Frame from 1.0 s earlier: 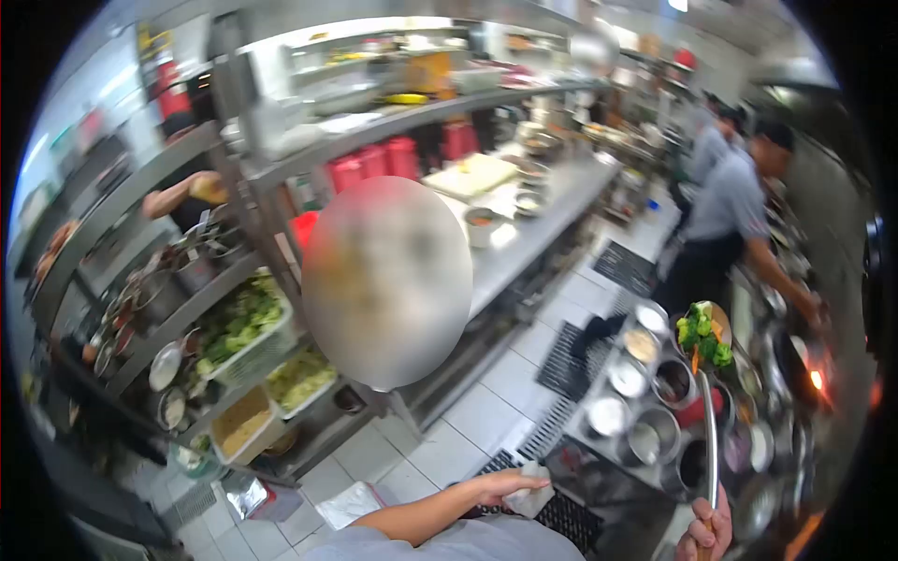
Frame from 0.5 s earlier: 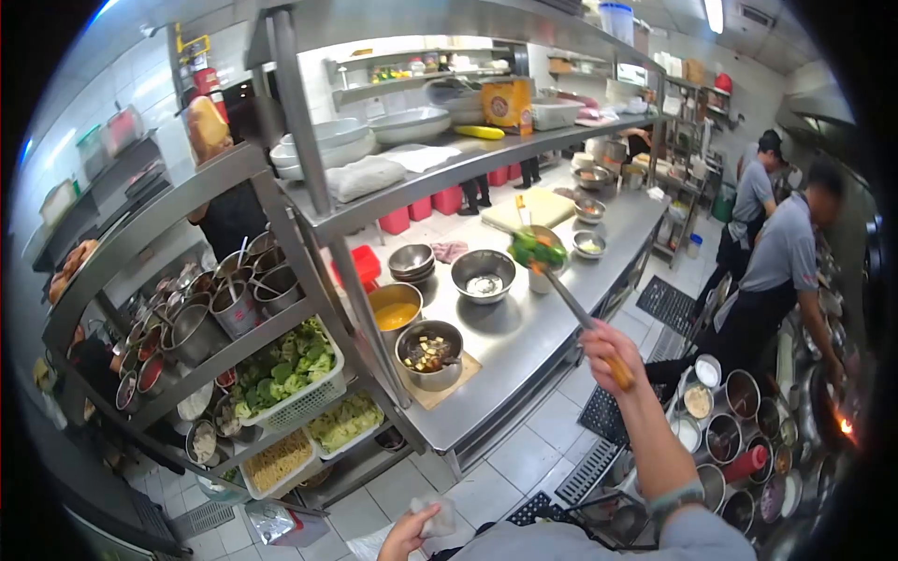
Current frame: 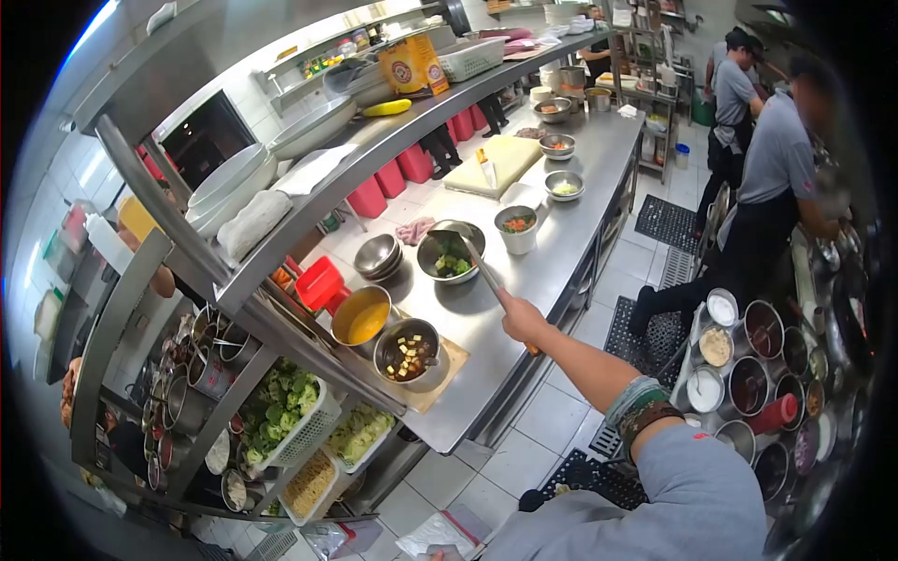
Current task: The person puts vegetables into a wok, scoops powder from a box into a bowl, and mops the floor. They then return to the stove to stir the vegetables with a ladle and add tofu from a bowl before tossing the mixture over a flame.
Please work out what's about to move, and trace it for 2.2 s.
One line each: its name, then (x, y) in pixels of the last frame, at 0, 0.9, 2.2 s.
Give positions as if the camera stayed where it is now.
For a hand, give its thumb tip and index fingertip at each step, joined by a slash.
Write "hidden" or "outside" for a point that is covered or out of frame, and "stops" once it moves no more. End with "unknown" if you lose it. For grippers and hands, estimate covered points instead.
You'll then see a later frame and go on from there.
long metal ladle with wooden handle: (487, 278) (745, 341) hidden
broccoli and carrot pieces: (450, 264) (496, 298) hidden
white cloth: (474, 516) (521, 502) (769, 533)
right hand: (509, 317)/(503, 289) (726, 499)/(740, 448) unknown

